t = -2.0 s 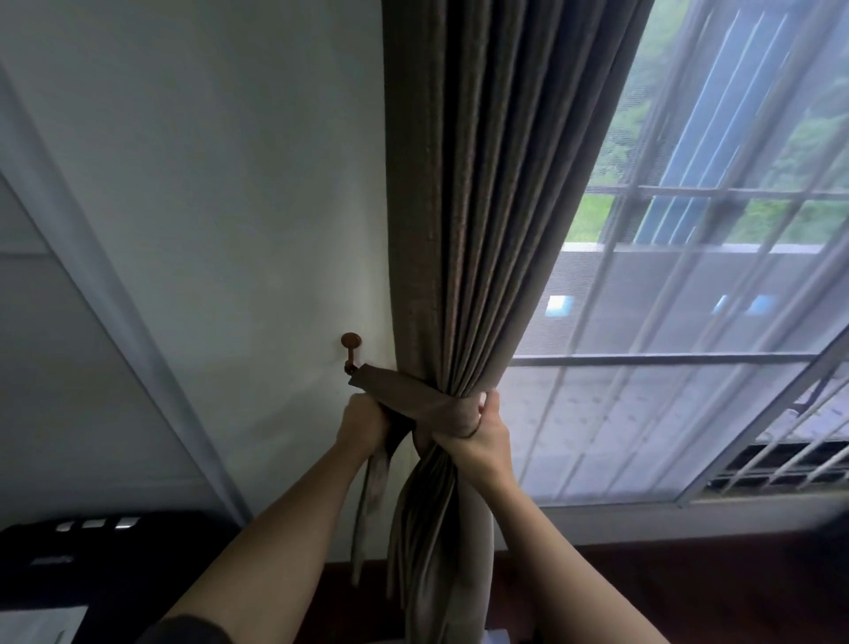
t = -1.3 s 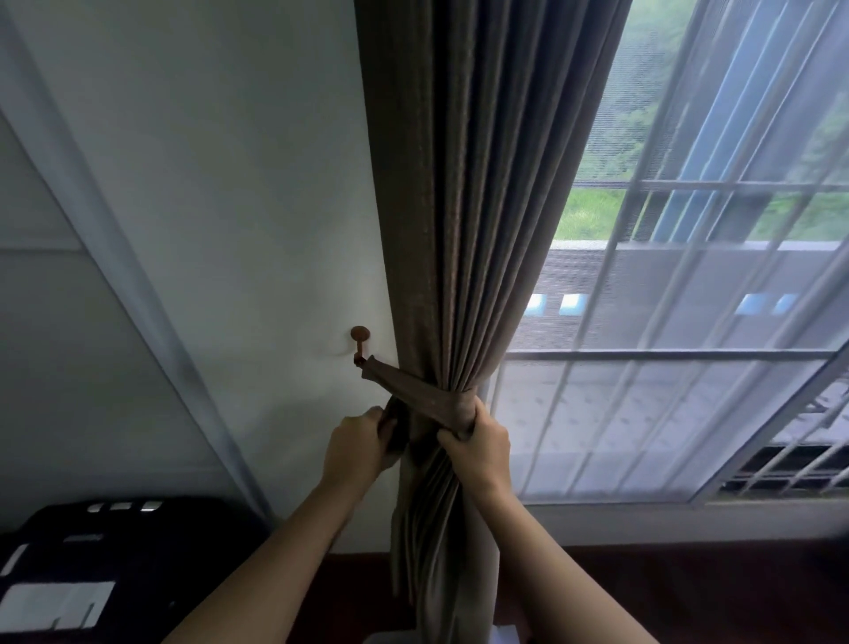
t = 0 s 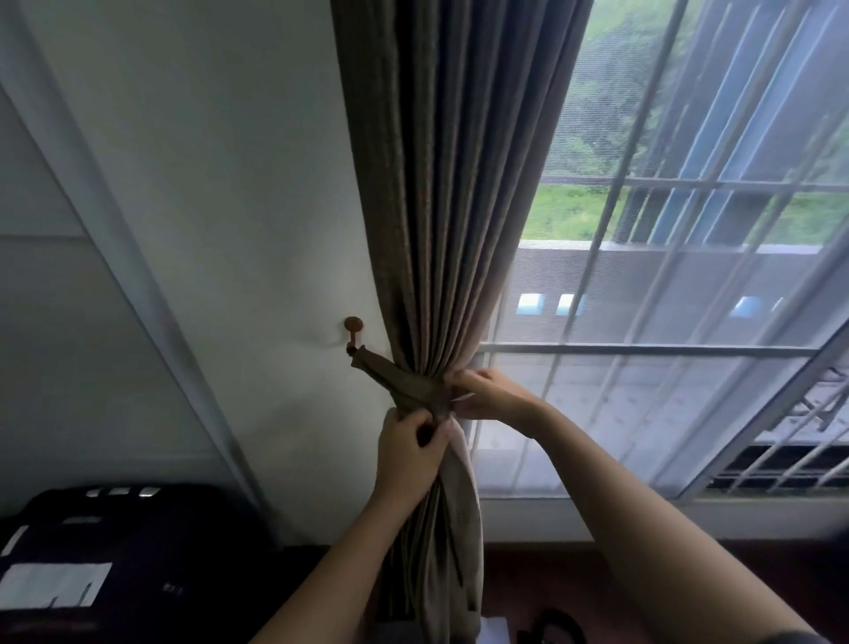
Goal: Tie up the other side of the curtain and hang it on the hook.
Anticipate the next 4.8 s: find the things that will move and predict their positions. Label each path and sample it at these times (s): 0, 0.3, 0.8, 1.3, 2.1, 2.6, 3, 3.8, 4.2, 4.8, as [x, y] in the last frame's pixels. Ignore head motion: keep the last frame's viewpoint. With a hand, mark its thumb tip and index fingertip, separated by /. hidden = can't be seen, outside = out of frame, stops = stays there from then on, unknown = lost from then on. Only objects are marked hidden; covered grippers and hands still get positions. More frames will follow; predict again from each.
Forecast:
brown pleated curtain: [435, 285] [446, 283] [423, 282] [422, 284] [315, 272] [286, 258] [280, 256] [291, 263] [299, 261] [328, 273]
brown fabric tieback: [414, 388] [421, 385] [411, 387] [410, 387] [331, 401] [299, 378] [294, 373] [299, 377] [303, 372] [327, 381]
left hand: [448, 415]/[442, 433] [447, 423]/[445, 428] [447, 406]/[413, 405] [451, 405]/[412, 397] [341, 402]/[320, 411] [305, 383]/[283, 383] [300, 381]/[271, 378] [307, 383]/[284, 378] [308, 377]/[284, 373] [349, 391]/[313, 395]
right hand: [441, 377]/[439, 398] [483, 359]/[448, 394] [475, 347]/[419, 396] [464, 347]/[421, 393] [400, 375]/[383, 378] [363, 355]/[358, 354] [359, 355]/[361, 347] [352, 351]/[343, 343] [350, 361]/[346, 350] [377, 426]/[365, 417]

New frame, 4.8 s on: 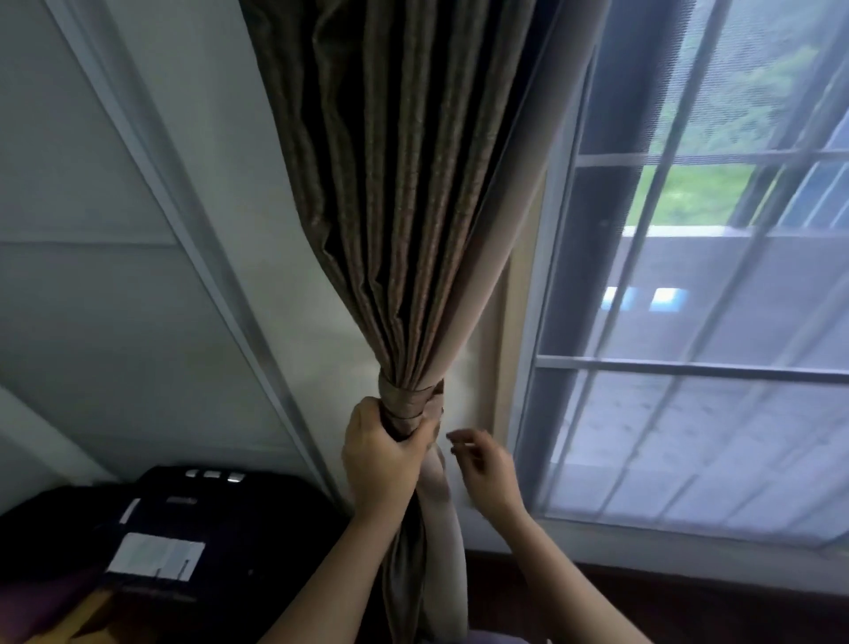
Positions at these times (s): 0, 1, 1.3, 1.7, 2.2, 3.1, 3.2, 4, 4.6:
brown pleated curtain: [411, 281] [500, 289] [500, 292] [503, 294] [506, 298] [508, 294] [508, 294] [487, 295] [488, 298]
brown fabric tieback: [407, 400] [500, 390] stops
left hand: [432, 415]/[394, 418] [475, 474]/[467, 443] [477, 470]/[472, 445] [461, 488]/[455, 476] [464, 502]/[452, 488] [537, 463]/[475, 413] [542, 455]/[475, 415] [493, 439]/[477, 447] [489, 448]/[471, 455]
right hand: [459, 449]/[447, 438] [528, 465]/[534, 456] [514, 475]/[523, 466] [496, 486]/[510, 486] [506, 503]/[513, 505] [530, 476]/[527, 454] [520, 481]/[527, 457] [511, 467]/[510, 455] [503, 463]/[506, 465]

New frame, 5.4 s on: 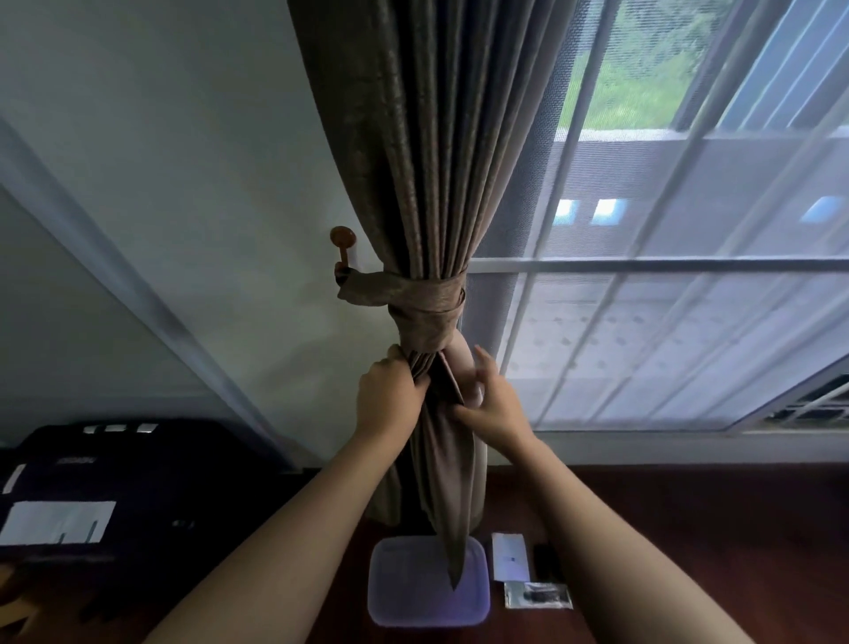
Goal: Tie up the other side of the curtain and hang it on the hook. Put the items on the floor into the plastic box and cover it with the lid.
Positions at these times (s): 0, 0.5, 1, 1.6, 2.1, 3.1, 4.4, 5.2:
brown pleated curtain: [427, 193] [431, 196] [446, 186] [440, 189] [416, 179] [428, 504] stops
translucent purple plastic box: [428, 586] [428, 586] [428, 586] [428, 586] [428, 586] [428, 586] outside outside
translucent purple lid: [428, 580] [428, 580] [428, 580] [428, 580] [428, 580] [428, 580] outside outside
left hand: [426, 367]/[400, 355] [433, 378]/[402, 370] [419, 421]/[398, 376] [400, 415]/[391, 408] [410, 442]/[365, 394] [416, 643]/[390, 613] outside [510, 630]/[487, 614]
right hand: [455, 407]/[467, 364] [453, 454]/[464, 436] [431, 439]/[452, 425] [494, 430]/[494, 419] [474, 456]/[484, 438] outside/[514, 614] outside outside/[614, 640]

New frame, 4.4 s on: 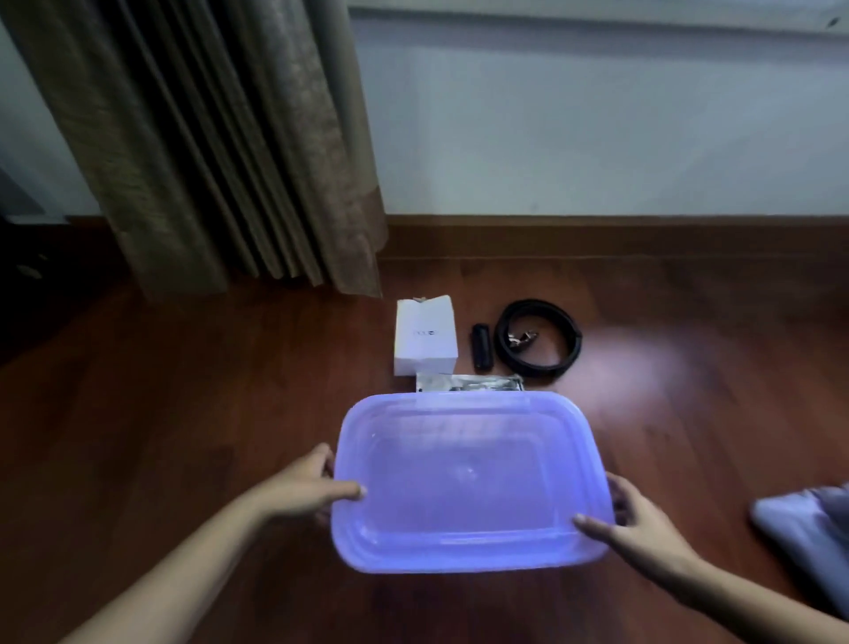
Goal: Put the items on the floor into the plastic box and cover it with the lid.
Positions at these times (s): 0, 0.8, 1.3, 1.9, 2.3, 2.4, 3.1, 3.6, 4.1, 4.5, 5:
translucent purple plastic box: [471, 489] [498, 489] stops
translucent purple lid: [470, 477] [499, 477] [494, 479] [496, 475] [395, 405] [326, 400] [211, 475] [224, 468] stops
small white cardboard box: [426, 336] [426, 336] [426, 336] [426, 336] [426, 336] [426, 336] [426, 336] [426, 336] [426, 336] [428, 333] [459, 356]
left hand: [364, 500]/[336, 479] [414, 420]/[380, 408] [412, 415]/[381, 413] [411, 407]/[383, 415] [277, 334]/[254, 320] [216, 335]/[187, 326] [113, 435]/[96, 431] [162, 410]/[132, 388] [441, 333]/[391, 309] [455, 345]/[396, 322] [470, 375]/[430, 347]
right hand: [563, 530]/[584, 482] [578, 453]/[601, 426] [576, 452]/[601, 425] [602, 437]/[612, 413] [512, 370]/[540, 334] [455, 359]/[484, 325] [309, 438]/[341, 414] [275, 434]/[302, 393] [518, 422]/[527, 397] [548, 438]/[561, 405] [558, 441]/[574, 392]

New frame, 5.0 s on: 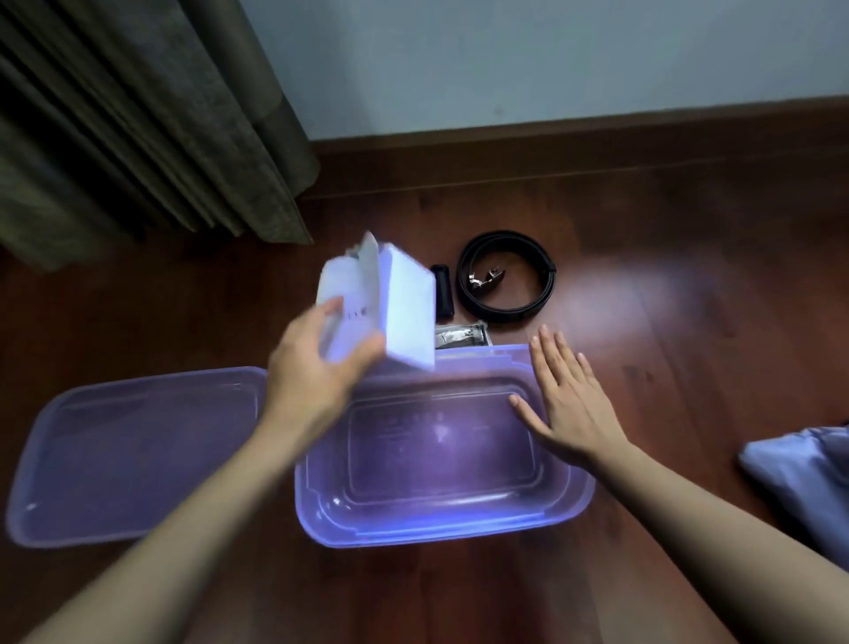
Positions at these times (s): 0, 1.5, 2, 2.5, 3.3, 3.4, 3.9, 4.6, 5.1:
small white cardboard box: [375, 308] [370, 427] stops
coiled black belt: [505, 276] [505, 277] [491, 257] [447, 407] [488, 433] [490, 432] [485, 431] stops
left hand: [382, 332]/[346, 298] [487, 320]/[478, 275] [486, 296]/[486, 281] [406, 433]/[404, 427] [451, 468]/[446, 422] [484, 450]/[447, 419] [446, 390]/[439, 383] [446, 425]/[472, 426] [451, 286]/[456, 276]
right hand: [510, 395]/[537, 336] [519, 391]/[532, 342] [524, 383]/[536, 336] [541, 377]/[535, 334] stops

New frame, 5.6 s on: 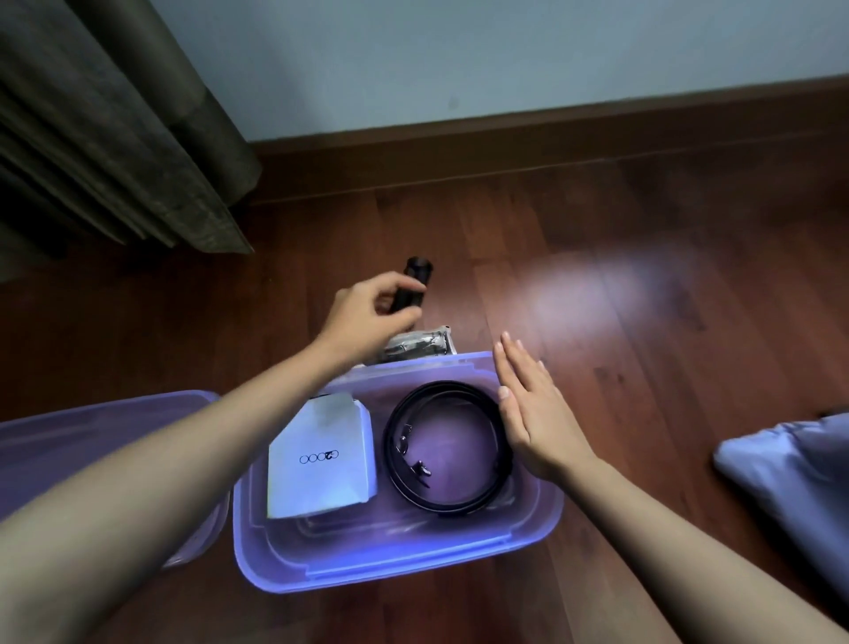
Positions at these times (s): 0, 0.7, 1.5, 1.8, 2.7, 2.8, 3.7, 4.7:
translucent purple lid: [86, 475] [86, 475] [86, 475] [86, 475] [86, 475] [86, 475] [118, 481] [212, 352]
small black cylinder: [411, 287] [453, 437] stops
clear packet with black strap: [405, 347] [405, 347] [399, 316] [397, 527] [374, 536] stops
left hand: [419, 309]/[426, 287] [440, 377]/[452, 372] [378, 341]/[399, 289] [360, 536]/[413, 498] [341, 526]/[373, 507] [308, 507]/[333, 476] [26, 498]/outside [26, 385]/[28, 384]
right hand: [502, 387]/[494, 342] [505, 387]/[495, 341] [504, 389]/[497, 342] [502, 391]/[499, 342] [496, 393]/[501, 339] [482, 383]/[493, 326] [146, 513]/[191, 437] [306, 314]/[349, 290]

